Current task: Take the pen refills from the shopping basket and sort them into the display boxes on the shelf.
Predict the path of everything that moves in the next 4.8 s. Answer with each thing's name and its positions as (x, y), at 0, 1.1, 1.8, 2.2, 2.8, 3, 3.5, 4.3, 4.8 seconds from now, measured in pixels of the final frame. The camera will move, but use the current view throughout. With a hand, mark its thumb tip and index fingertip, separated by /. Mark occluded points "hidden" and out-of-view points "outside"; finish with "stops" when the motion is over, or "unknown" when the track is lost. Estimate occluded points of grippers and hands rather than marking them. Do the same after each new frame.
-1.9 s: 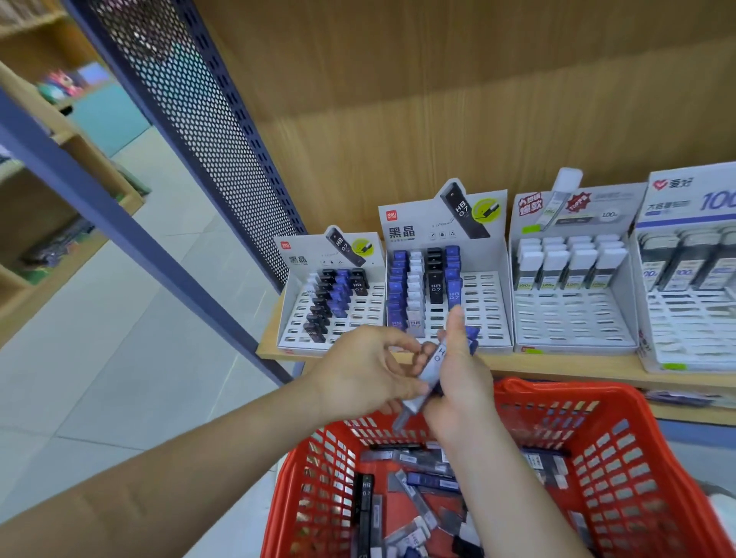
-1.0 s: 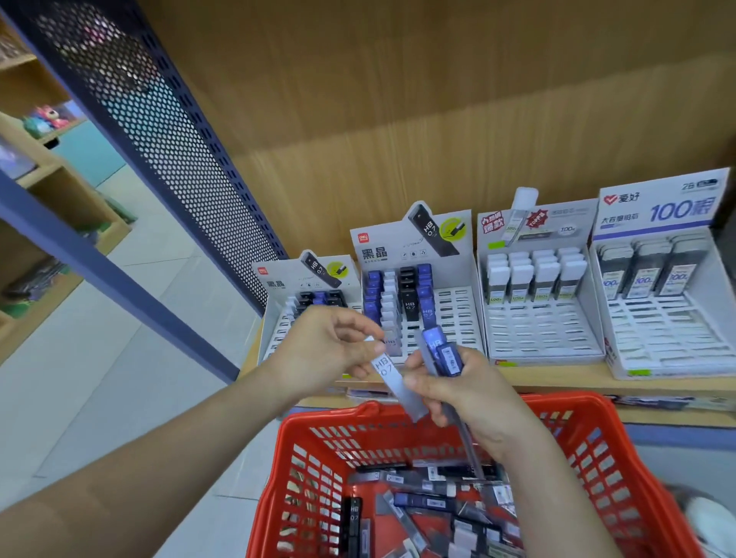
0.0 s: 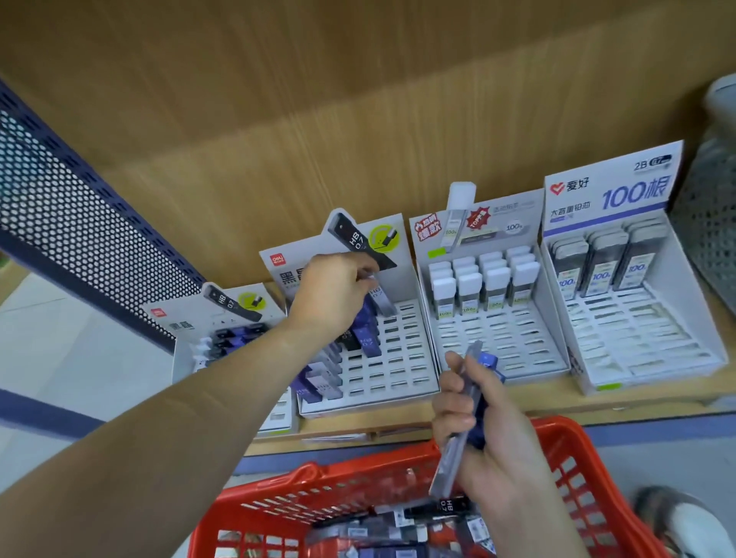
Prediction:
pale grey HB refill case: hidden (446, 394) (392, 400) (376, 292) (385, 307) stops
pale grey HB refill case: hidden (511, 353) (433, 364) (476, 364) (473, 370) (464, 371) (441, 401) (408, 417) (373, 302)
blue HB refill case: (483, 380) (522, 366) (447, 368) (491, 371) (489, 373) (479, 372) (455, 375) (424, 370) (501, 363)
dark blue HB refill case: (478, 423) (481, 406) (457, 392) (485, 407) (485, 413) (484, 402) (471, 398) (443, 392) (513, 397)
left hand: (373, 277)/(376, 266) (421, 411)/(451, 418) (390, 373)/(384, 347) (358, 274)/(364, 260) (375, 288)/(379, 293) (374, 285)/(378, 288) (435, 339)/(437, 344) (393, 356)/(400, 343) (361, 283)/(363, 279)
right hand: (463, 355)/(444, 353) (487, 343)/(473, 347) (396, 390)/(402, 383) (457, 358)/(444, 343) (455, 362)/(438, 351) (451, 367)/(442, 361) (436, 372)/(407, 378) (372, 396)/(407, 414) (486, 361)/(469, 348)

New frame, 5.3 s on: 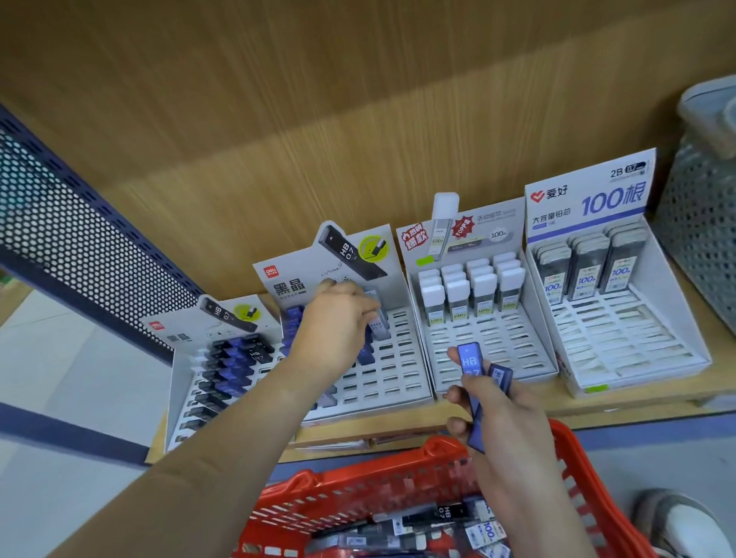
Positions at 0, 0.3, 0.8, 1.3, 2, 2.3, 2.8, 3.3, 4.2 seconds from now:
blue HB refill case: (473, 370) (444, 363) (369, 399) (176, 360) (180, 361) (188, 356) (192, 357) (201, 356) hidden
dark blue HB refill case: (490, 406) (499, 395) (445, 397) (330, 431) (255, 421) (249, 425) (254, 420) (229, 412) (198, 387)
left hand: (367, 309)/(369, 317) (368, 300)/(379, 299) (361, 406)/(355, 389) (156, 363)/(159, 348) (147, 355)/(170, 339) (164, 352)/(180, 340) (172, 354)/(184, 346) (172, 349)/(191, 346) (203, 391)/(204, 359)
right hand: (458, 373)/(449, 359) (449, 370)/(441, 361) (387, 388)/(395, 372) (314, 415)/(297, 413) (257, 423)/(246, 420) (250, 428)/(241, 427) (257, 431)/(248, 427) (233, 427)/(221, 405) (228, 413)/(228, 389)

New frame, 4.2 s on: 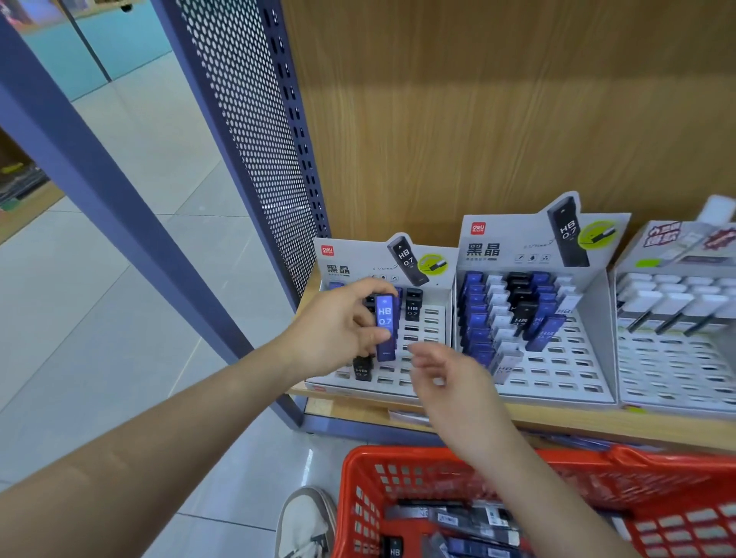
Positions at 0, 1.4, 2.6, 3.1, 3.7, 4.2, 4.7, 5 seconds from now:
wide clear 100-lead refill case: hidden hidden hidden hidden outside outside (524, 515) (561, 504)
left hand: (389, 333)/(396, 300) (511, 407)/(506, 405) outside outside outside/(541, 552) outside (586, 552)/(569, 533) (625, 547)/(603, 526)
right hand: (413, 363)/(405, 338) (609, 507)/(581, 501) outside outside outside/(569, 556) outside/(580, 544) outside outside

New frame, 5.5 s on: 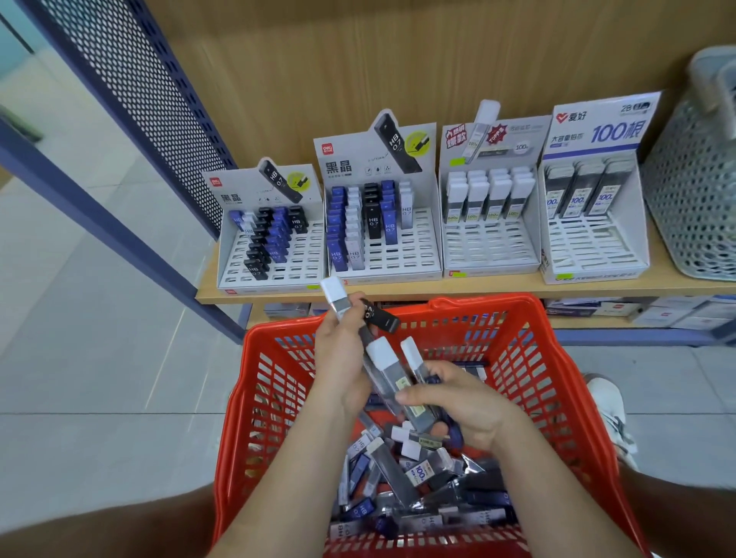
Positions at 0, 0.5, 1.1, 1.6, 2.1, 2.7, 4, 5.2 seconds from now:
white-capped lead refill case: hidden (387, 308) (437, 286) (417, 284) (456, 198) (458, 201) hidden (456, 208)
black HB refill case: (376, 315) (393, 355) (391, 357) (398, 258) (432, 173) (446, 185) (434, 235) (293, 220)
wide clear 100-lead refill case: (392, 295) (420, 262) (486, 217) (443, 206) (515, 217) (534, 221) (462, 218) (378, 198)
white-capped lead refill case: (400, 383) (430, 291) (473, 242) (445, 235) (514, 248) (531, 251) (477, 235) (396, 215)
white-capped lead refill case: (421, 374) (452, 300) (493, 259) (465, 246) (531, 258) (547, 260) (486, 247) (406, 219)
dark blue refill case: (449, 423) (454, 353) (471, 303) (453, 295) (512, 300) (526, 299) (475, 299) (406, 269)
left hand: (364, 302)/(367, 295) (402, 318)/(415, 311) (404, 333)/(426, 321) (435, 263)/(431, 226) (459, 172)/(462, 165) (467, 188)/(467, 178) (438, 200)/(451, 185) (283, 211)/(286, 200)
right hand: (389, 399)/(391, 386) (409, 303)/(412, 303) (447, 249)/(450, 252) (423, 242)/(425, 241) (498, 246)/(490, 250) (511, 251)/(510, 254) (443, 241)/(449, 244) (373, 225)/(376, 225)

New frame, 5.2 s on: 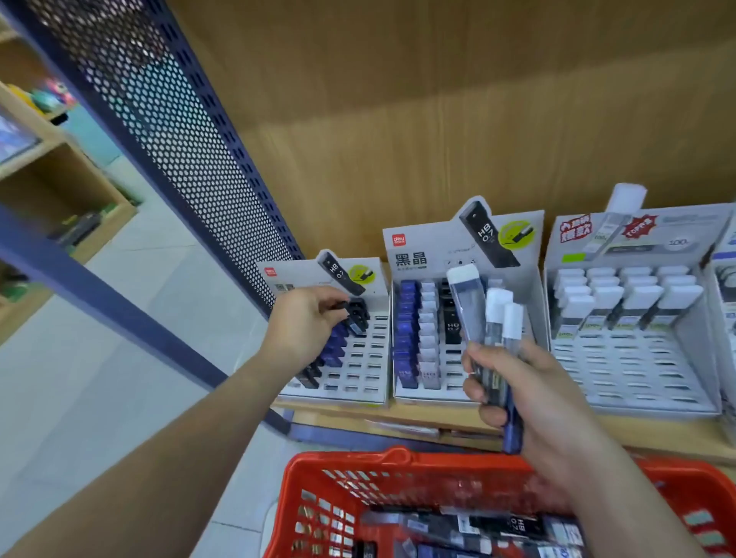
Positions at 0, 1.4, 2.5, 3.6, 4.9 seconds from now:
wide clear 100-lead refill case: (469, 313) (465, 351) (514, 368) outside outside
white-capped lead refill case: (496, 339) (501, 370) (593, 376) outside outside
white-capped lead refill case: (512, 347) (512, 381) (602, 391) outside outside
dark blue refill case: (513, 426) (509, 455) (611, 493) outside outside
left hand: (342, 308)/(347, 294) (355, 310)/(355, 310) (493, 335)/(489, 330) outside outside
right hand: (462, 352)/(465, 349) (462, 388)/(459, 367) (542, 396)/(534, 394) outside outside

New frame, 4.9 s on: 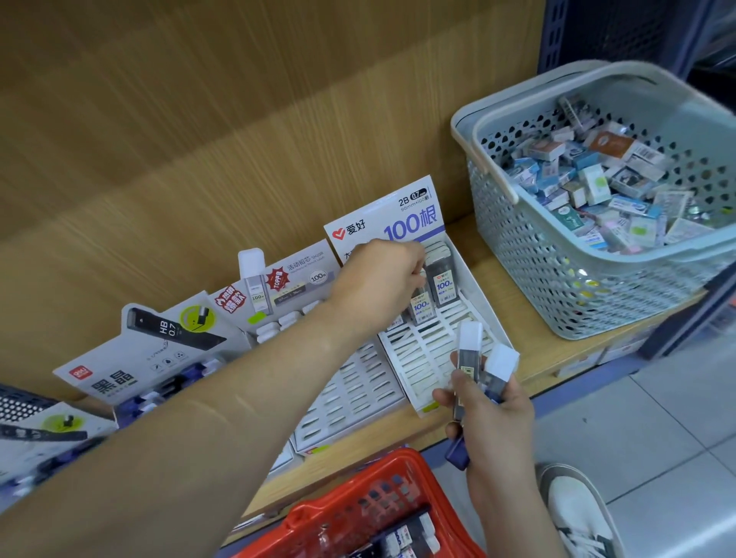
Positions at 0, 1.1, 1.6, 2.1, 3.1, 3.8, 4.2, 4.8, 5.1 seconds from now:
wide clear 100-lead refill case: (399, 313) (383, 309) stops
white-capped lead refill case: (467, 368) (310, 362) (315, 340) (328, 343) hidden (330, 346) stops
white-capped lead refill case: (493, 382) (399, 419) (420, 381) (414, 378) (342, 408) (288, 361) (297, 354) (303, 355) (289, 362)
dark blue refill case: (465, 444) (406, 468) (399, 412) (414, 404) (381, 441) (409, 408) (399, 412) (396, 417) (360, 407)
left hand: (421, 268)/(412, 266) (273, 347)/(277, 346) (311, 319)/(310, 324) (327, 325)/(328, 318) (335, 363)/(334, 355) (279, 341)/(279, 340) (297, 336)/(294, 325) (293, 345)/(293, 344) (290, 373)/(307, 377)
right hand: (454, 371)/(457, 358) (390, 375)/(365, 382) (409, 373)/(400, 350) (416, 367)/(390, 366) (343, 423)/(319, 412) (395, 387)/(382, 371) (385, 403)/(370, 384) (388, 394)/(360, 397) (358, 394)/(337, 398)

